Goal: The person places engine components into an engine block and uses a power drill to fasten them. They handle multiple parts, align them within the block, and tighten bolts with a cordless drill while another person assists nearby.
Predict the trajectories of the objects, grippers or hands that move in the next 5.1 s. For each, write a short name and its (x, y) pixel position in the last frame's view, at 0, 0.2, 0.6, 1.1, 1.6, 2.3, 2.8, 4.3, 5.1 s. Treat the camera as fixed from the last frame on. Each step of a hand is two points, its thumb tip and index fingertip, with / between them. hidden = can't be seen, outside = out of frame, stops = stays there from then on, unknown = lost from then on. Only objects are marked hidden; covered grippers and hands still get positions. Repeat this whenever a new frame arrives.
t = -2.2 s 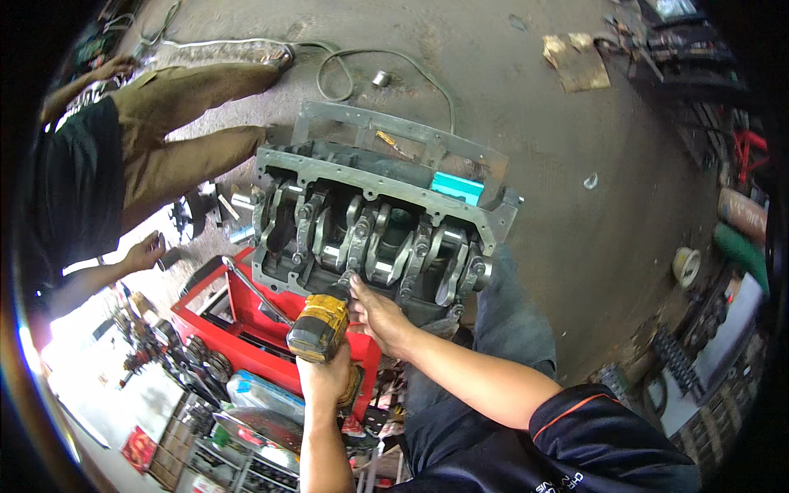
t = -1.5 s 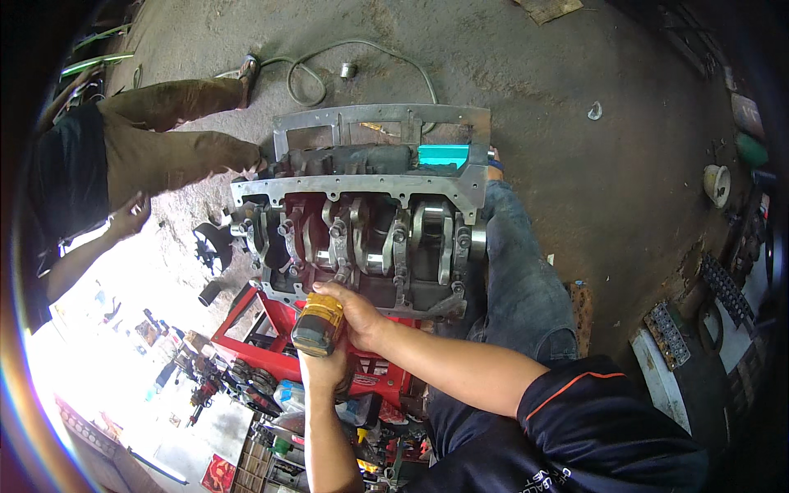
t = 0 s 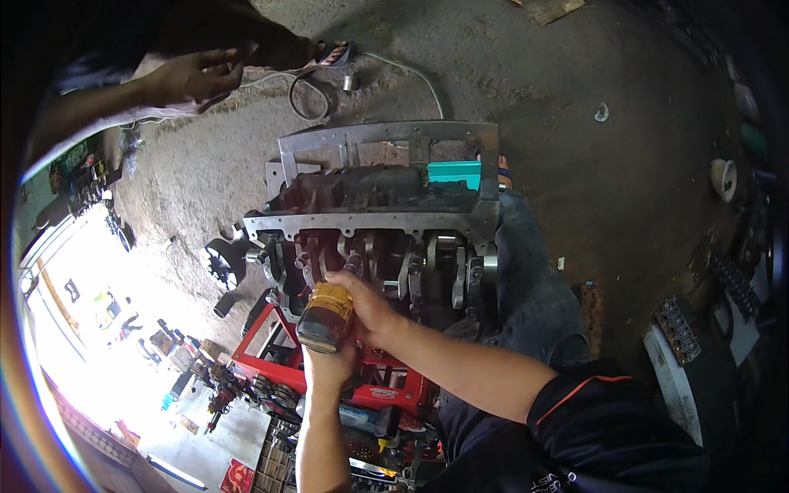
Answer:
yellow and black cordless impact wrench: (327, 316) (331, 316) (337, 362) (346, 345) (335, 349) (335, 349) (333, 323) (333, 361) (347, 350)
left hand: (349, 327)/(341, 306) (350, 330)/(341, 311) (365, 369)/(357, 359) (342, 361)/(336, 346) (360, 356)/(348, 342) (360, 361)/(350, 349) (353, 340)/(344, 321) (349, 377)/(338, 355) (349, 363)/(344, 347)
right hand: (329, 275)/(318, 286) (331, 277)/(321, 286) (336, 329)/(331, 334) (349, 310)/(335, 321) (335, 312)/(331, 317) (334, 305)/(331, 310) (332, 273)/(325, 279) (334, 314)/(329, 320) (344, 310)/(341, 312)

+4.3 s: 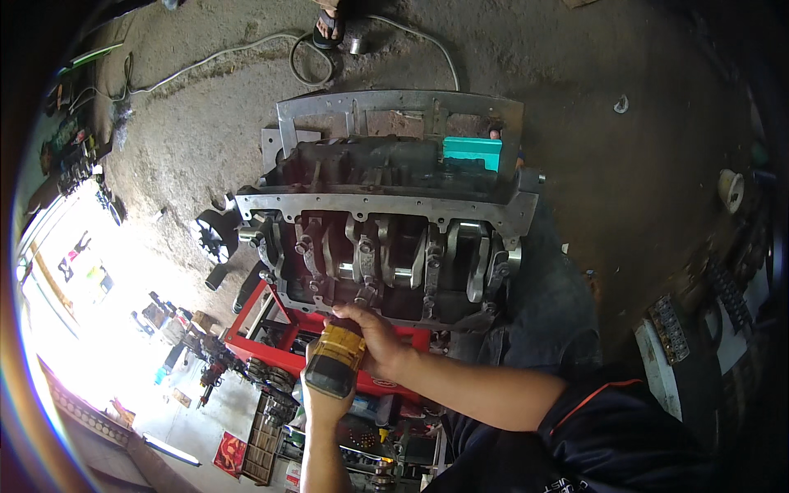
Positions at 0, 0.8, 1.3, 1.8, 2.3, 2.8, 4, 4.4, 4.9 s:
yellow and black cordless impact wrench: (337, 355) (350, 341) (363, 336) (457, 392) (443, 398) (444, 399) (464, 357) (352, 352) (355, 310)
left hand: (353, 370)/(341, 346) (352, 354)/(347, 336) (370, 359)/(359, 337) (471, 395)/(432, 358) (462, 394)/(423, 361) (458, 393)/(421, 361) (466, 366)/(458, 335) (387, 360)/(374, 337) (361, 331)/(351, 311)
right hand: (339, 305)/(333, 311) (349, 299)/(345, 299) (355, 296)/(346, 305) (430, 355)/(433, 342) (418, 367)/(427, 350) (421, 366)/(429, 349) (422, 322)/(412, 329) (331, 298)/(326, 310) (346, 262)/(335, 276)

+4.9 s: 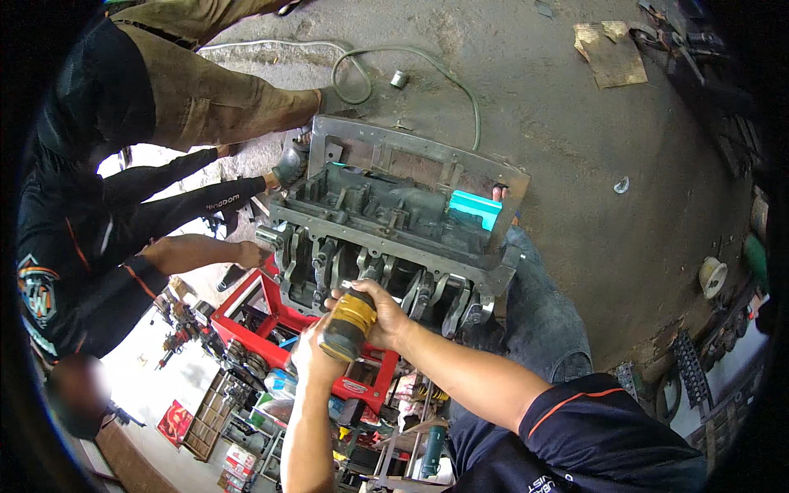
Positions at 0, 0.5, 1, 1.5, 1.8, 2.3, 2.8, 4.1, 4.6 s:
yellow and black cordless impact wrench: (349, 323) (346, 318) (321, 368) (337, 337) (340, 337) (332, 346) (369, 367) (362, 357) (362, 347)
left hand: (349, 340)/(344, 322) (348, 342)/(352, 324) (343, 380)/(337, 365) (351, 355)/(345, 336) (335, 348)/(326, 333) (349, 365)/(345, 351) (377, 384)/(379, 368) (362, 377)/(364, 360) (368, 364)/(367, 350)
right hand: (351, 283)/(339, 291) (354, 276)/(345, 282) (324, 328)/(316, 332) (349, 306)/(335, 309) (355, 302)/(346, 304) (347, 302)/(334, 312) (388, 325)/(372, 331) (385, 316)/(373, 320) (397, 295)/(381, 303)

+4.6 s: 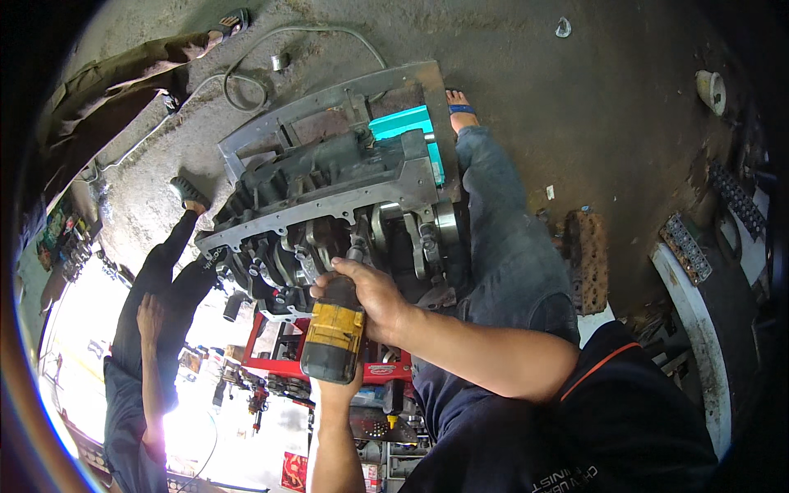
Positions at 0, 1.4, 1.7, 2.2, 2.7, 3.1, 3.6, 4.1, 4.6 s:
yellow and black cordless impact wrench: (334, 332) (361, 356) (355, 342) (348, 345) (360, 347) (361, 344) (334, 320) stops
left hand: (360, 345)/(351, 332) (374, 365)/(365, 349) (365, 356)/(355, 341) (372, 357)/(361, 338) (363, 356)/(353, 341) (368, 358)/(360, 337) (351, 340)/(343, 321) (338, 326)/(322, 301) (348, 334)/(325, 296)
right hand: (334, 261)/(322, 278) (363, 300)/(354, 310) (355, 288)/(341, 303) (349, 291)/(341, 302) (357, 288)/(353, 296) (355, 290)/(350, 298) (335, 254)/(325, 269) stops

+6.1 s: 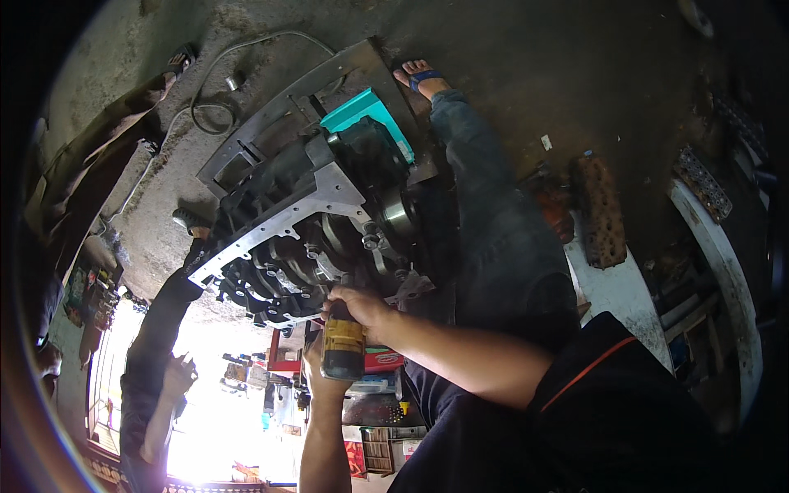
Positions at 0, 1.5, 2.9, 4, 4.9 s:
yellow and black cordless impact wrench: (343, 340) (313, 321) (388, 345) (340, 331) (346, 339)
left hand: (353, 349)/(345, 330) (326, 327)/(311, 315) (377, 351)/(361, 336) (349, 328)/(323, 315) (347, 330)/(319, 305)
right hand: (326, 292)/(325, 298) (298, 248)/(296, 266) (377, 275)/(370, 290) (334, 250)/(321, 262) (339, 253)/(328, 268)

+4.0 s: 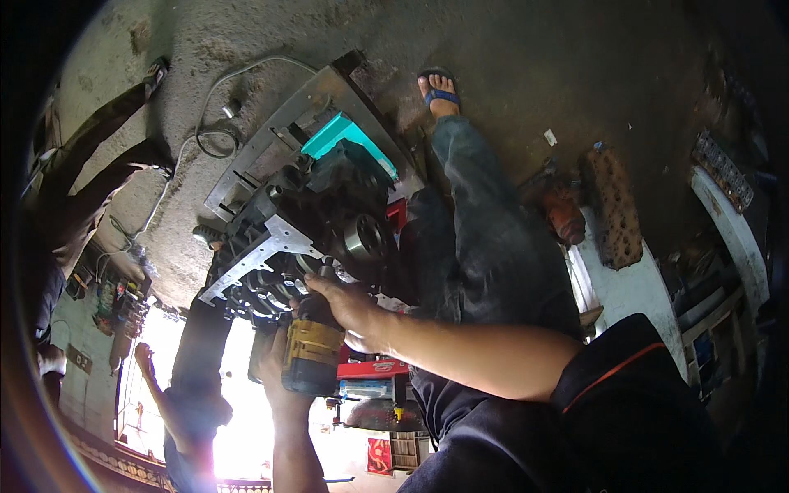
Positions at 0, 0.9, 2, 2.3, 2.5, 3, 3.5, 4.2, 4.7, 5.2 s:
yellow and black cordless impact wrench: (313, 349) (318, 356) (352, 358) (362, 358) (348, 357) (352, 355) (316, 348) (305, 341) stops
left hand: (321, 346)/(300, 335) (319, 348)/(295, 326) (349, 361)/(342, 344) (382, 367)/(370, 351) (331, 353)/(322, 334) (352, 351)/(327, 328) (325, 347)/(309, 327) (323, 344)/(305, 316) (331, 349)/(324, 326) (337, 351)/(327, 326)
right hand: (305, 279)/(298, 288) (308, 282)/(303, 294) (342, 299)/(333, 311) (346, 299)/(339, 317) (341, 294)/(334, 310) (345, 288)/(337, 306) (304, 274)/(300, 285) (292, 269)/(289, 279) stops

